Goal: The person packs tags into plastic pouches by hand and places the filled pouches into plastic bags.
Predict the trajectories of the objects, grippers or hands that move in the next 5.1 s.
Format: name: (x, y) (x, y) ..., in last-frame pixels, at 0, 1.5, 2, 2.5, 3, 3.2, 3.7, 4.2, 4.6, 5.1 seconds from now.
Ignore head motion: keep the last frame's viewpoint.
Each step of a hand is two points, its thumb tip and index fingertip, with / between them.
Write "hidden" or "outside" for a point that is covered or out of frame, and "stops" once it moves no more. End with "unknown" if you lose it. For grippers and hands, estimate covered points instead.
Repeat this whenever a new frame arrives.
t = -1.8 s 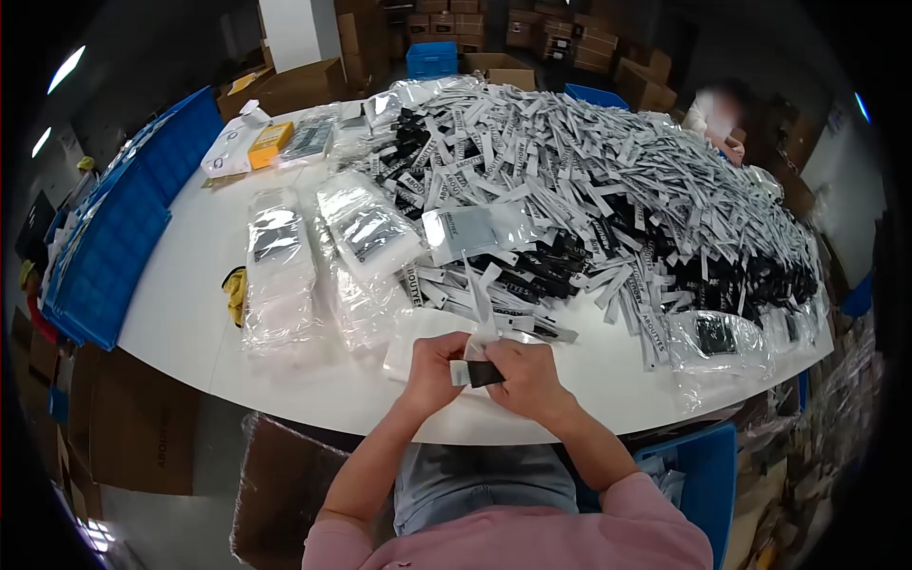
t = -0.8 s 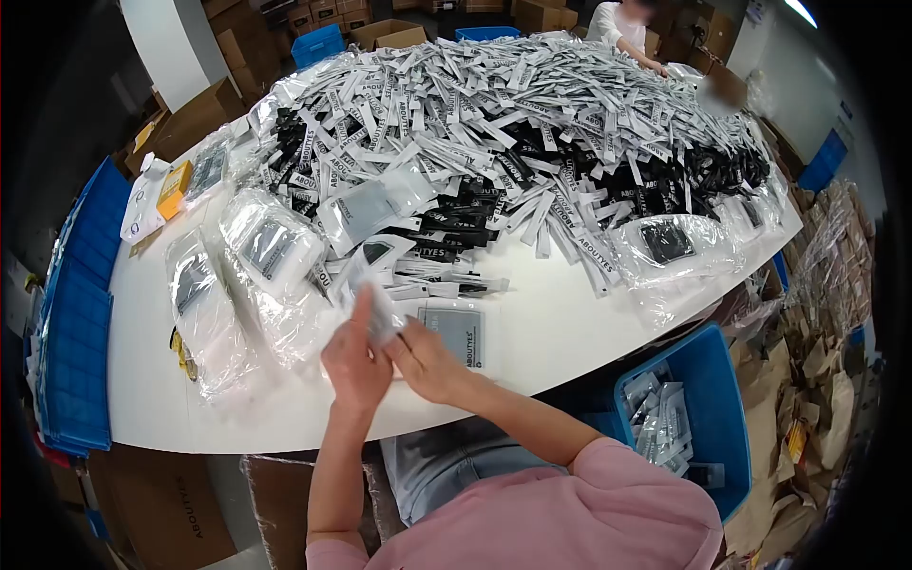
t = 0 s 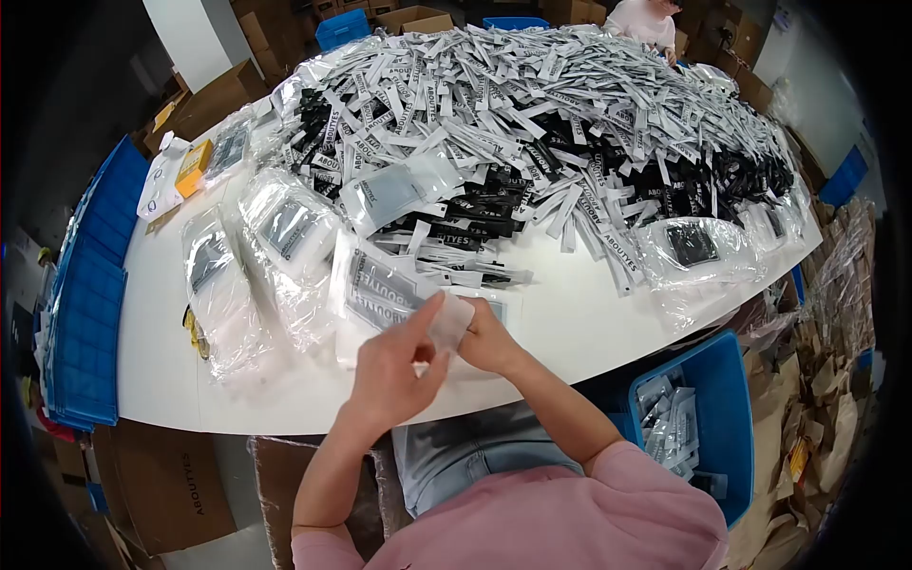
stack of clear printed pouches: (445, 339) (445, 339) (445, 339) (404, 354) (296, 405) (332, 383) (436, 345) (421, 348) stops
clear printed pouch: (395, 294) (611, 407) hidden hidden hidden hidden hidden hidden hidden hidden
black and white tag bunch: (388, 295) (610, 407) hidden hidden hidden hidden hidden hidden hidden hidden
left hand: (425, 350)/(430, 285) (425, 388)/(419, 388) (399, 384)/(400, 370) (404, 347)/(390, 332) (303, 442)/(306, 397) (304, 415)/(318, 359) (418, 346)/(420, 305) (448, 385)/(444, 354) (447, 383)/(443, 354) (444, 384)/(435, 354)
right hand: (436, 334)/(425, 320) (650, 374)/(647, 376) (535, 318)/(528, 298) (403, 330)/(418, 299) (449, 292)/(450, 275) (476, 267)/(489, 257) (567, 258)/(562, 272) (532, 264)/(533, 276) (531, 278)/(535, 278) (512, 290)/(518, 275)

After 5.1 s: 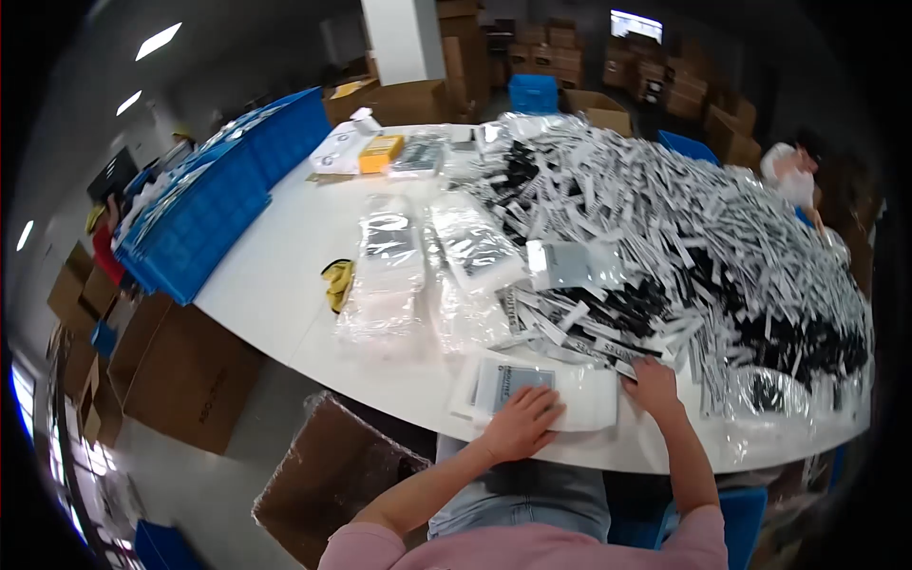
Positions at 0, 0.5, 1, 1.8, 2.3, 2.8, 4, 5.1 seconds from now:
clear printed pouch: hidden hidden hidden (568, 363) (643, 321) (637, 346) (578, 292) (525, 340)
black and white tag bunch: (624, 356) (622, 352) (634, 366) (632, 354) (704, 343) (586, 389) (580, 329) (526, 333)
left hand: (552, 429)/(560, 401) (554, 435)/(561, 408) (554, 426)/(560, 399) (572, 383)/(596, 359) (561, 363)/(589, 343) (578, 377)/(586, 363) (578, 363)/(611, 335) (572, 362)/(602, 320)
right hand: (628, 380)/(637, 370) (630, 372)/(636, 362) (636, 359)/(627, 380) (634, 357)/(630, 375) (673, 345)/(673, 357) (587, 396)/(600, 375) (579, 355)/(573, 353) (584, 379)/(582, 380)

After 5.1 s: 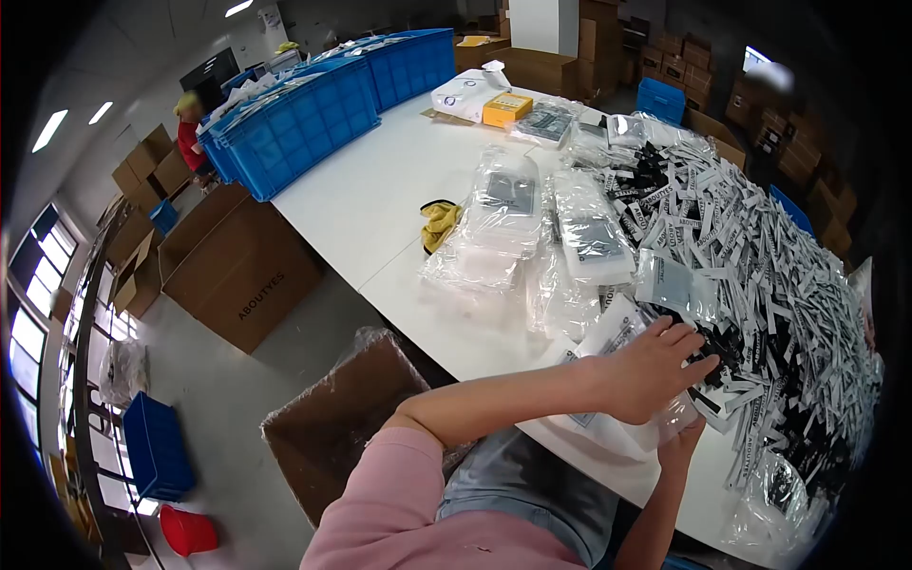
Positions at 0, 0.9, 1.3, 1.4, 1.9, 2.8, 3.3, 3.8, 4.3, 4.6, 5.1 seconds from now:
clear printed pouch: (627, 349) (599, 418) (603, 423) (602, 427) (595, 467) hidden hidden hidden hidden hidden hidden
black and white tag bunch: (630, 342) (592, 418) (599, 425) (597, 430) (592, 465) hidden hidden hidden hidden hidden hidden
clear printed pouch: hidden hidden hidden hidden hidden hidden hidden hidden (634, 398) (643, 389) (664, 395)
black and white tag bunch: hidden hidden hidden hidden hidden hidden (697, 389) (693, 389) (707, 463) (687, 474) (708, 428)
left hand: (666, 389)/(712, 358) (621, 413)/(622, 400) (628, 397)/(630, 398) (631, 402)/(628, 405) (614, 420)/(607, 424) (605, 449)/(631, 424) (611, 456)/(634, 430) (616, 442)/(637, 423) (613, 412)/(624, 400) (624, 399)/(635, 386) (652, 432)/(685, 426)
right hand: (662, 408)/(658, 407) (646, 420)/(645, 418) (655, 402)/(643, 406) (647, 409)/(639, 410) (627, 450)/(626, 451) outside (699, 405)/(704, 398) (690, 405)/(693, 392) (702, 449)/(700, 452) (673, 459)/(673, 469) (693, 425)/(679, 444)

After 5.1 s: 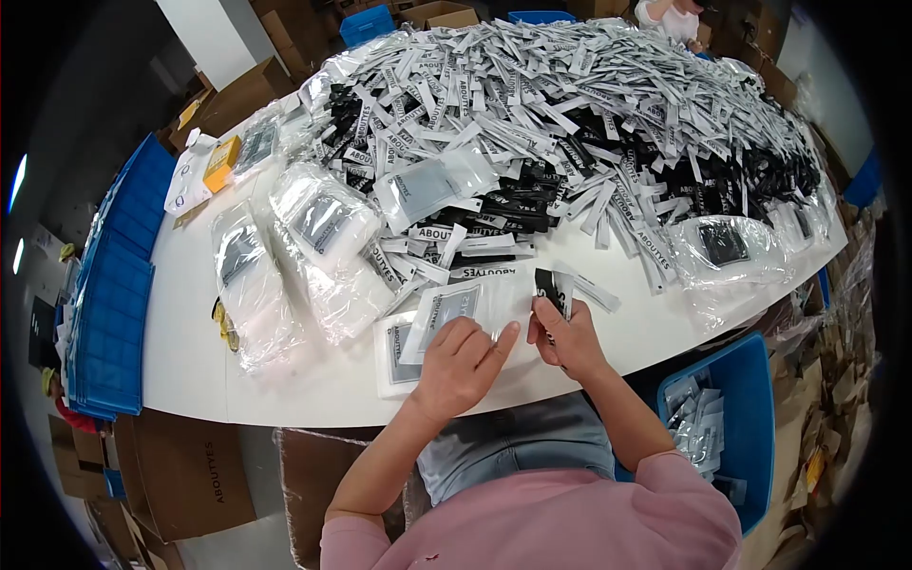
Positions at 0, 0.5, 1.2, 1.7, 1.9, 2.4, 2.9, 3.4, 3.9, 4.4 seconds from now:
clear printed pouch: (463, 313) (491, 296) (469, 273) (450, 217) (437, 252) (439, 264) (430, 358) (438, 381) (470, 411) (592, 417)
black and white tag bunch: (551, 295) (513, 342) (510, 315) (492, 255) (445, 262) (433, 265) (417, 372) (431, 391) (472, 420) (590, 424)
left hand: (489, 351)/(512, 323) (491, 343)/(492, 318) (449, 316)/(463, 275) (483, 308)/(497, 268) (463, 306)/(463, 254) (477, 338)/(478, 271) (432, 331)/(443, 315) (451, 345)/(445, 349) (455, 369)/(460, 364) (503, 379)/(489, 377)
right hand: (530, 308)/(533, 334) (501, 348)/(507, 335) (496, 309)/(507, 308) (491, 285)/(482, 268) (475, 303)/(460, 294) (486, 317)/(477, 307) (485, 341)/(475, 339) (482, 345)/(482, 349) (499, 383)/(509, 379) (633, 380)/(634, 378)

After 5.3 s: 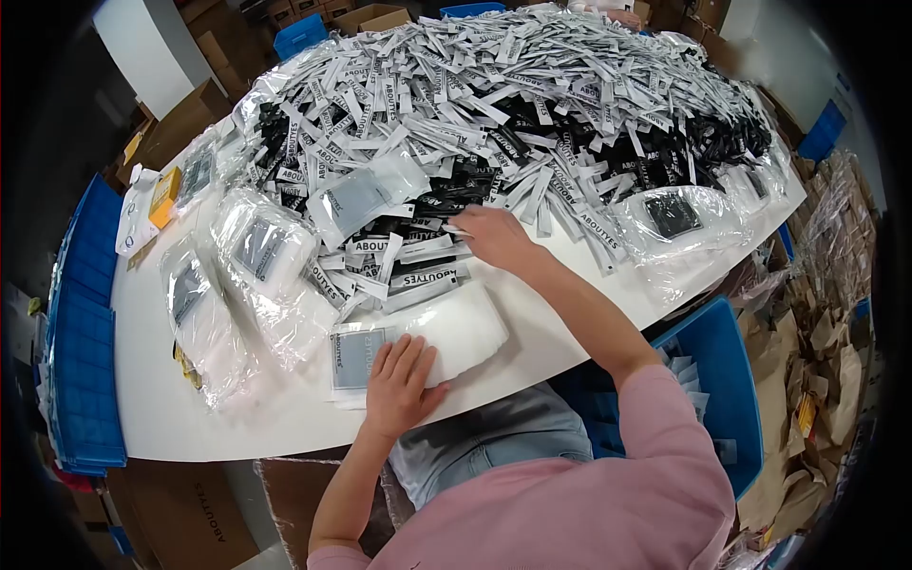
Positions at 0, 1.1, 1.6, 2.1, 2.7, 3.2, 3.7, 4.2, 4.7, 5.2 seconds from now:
clear printed pouch: hidden (400, 317) (396, 297) (419, 266) (373, 213) (345, 268) (333, 334) (373, 379) (383, 385) (482, 383)
black and white tag bunch: hidden (495, 305) (448, 343) (427, 340) (419, 241) (356, 274) (335, 332) (364, 388) (377, 397) (475, 390)
left hand: (441, 385)/(431, 350) (414, 356)/(415, 321) (416, 345)/(425, 328) (396, 325)/(399, 295) (403, 310)/(395, 269) (406, 320)/(373, 268) (409, 343)/(383, 275) (372, 335)/(370, 338) (379, 335)/(379, 339) (417, 359)/(407, 358)
right hand: (472, 235)/(465, 229) (468, 313)/(478, 321) (432, 356)/(433, 336) (412, 349)/(411, 338) (430, 281)/(430, 269) (420, 293)/(416, 289) (420, 314)/(418, 312) (415, 315)/(409, 321) (414, 344)/(422, 343) (522, 344)/(525, 340)

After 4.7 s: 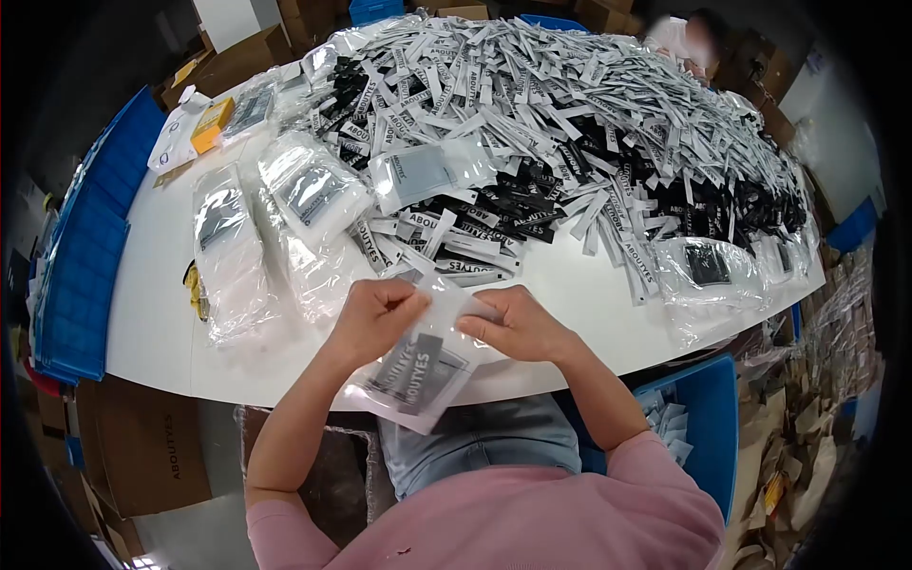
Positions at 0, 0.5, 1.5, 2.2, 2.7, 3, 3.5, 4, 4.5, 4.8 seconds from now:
clear printed pouch: (420, 356) (514, 377) hidden hidden hidden hidden hidden hidden hidden hidden
black and white tag bunch: (410, 368) (507, 382) hidden hidden hidden hidden hidden hidden hidden hidden
clear printed pouch: hidden hidden hidden (446, 294) (446, 299) (440, 281) (463, 250) (440, 218) (404, 277) (445, 304)
black and white tag bunch: hidden hidden (492, 225) (568, 284) (518, 299) (491, 313) (494, 292) (449, 254) (404, 277) (427, 313)
left hand: (430, 306)/(427, 310) (457, 339)/(447, 336) (464, 368)/(465, 339) (431, 319)/(433, 305) (489, 345)/(486, 317) (466, 332)/(473, 313) (438, 298)/(465, 258) (450, 292)/(482, 249) (454, 320)/(478, 265) (454, 299)/(476, 239)
right hand: (462, 322)/(468, 324) (562, 347)/(564, 344) (479, 233)/(489, 221) (539, 282)/(548, 296) (489, 320)/(498, 317) (476, 336)/(480, 315) (476, 300)/(486, 286) (455, 293)/(444, 273) (470, 297)/(473, 303) (476, 312)/(471, 310)

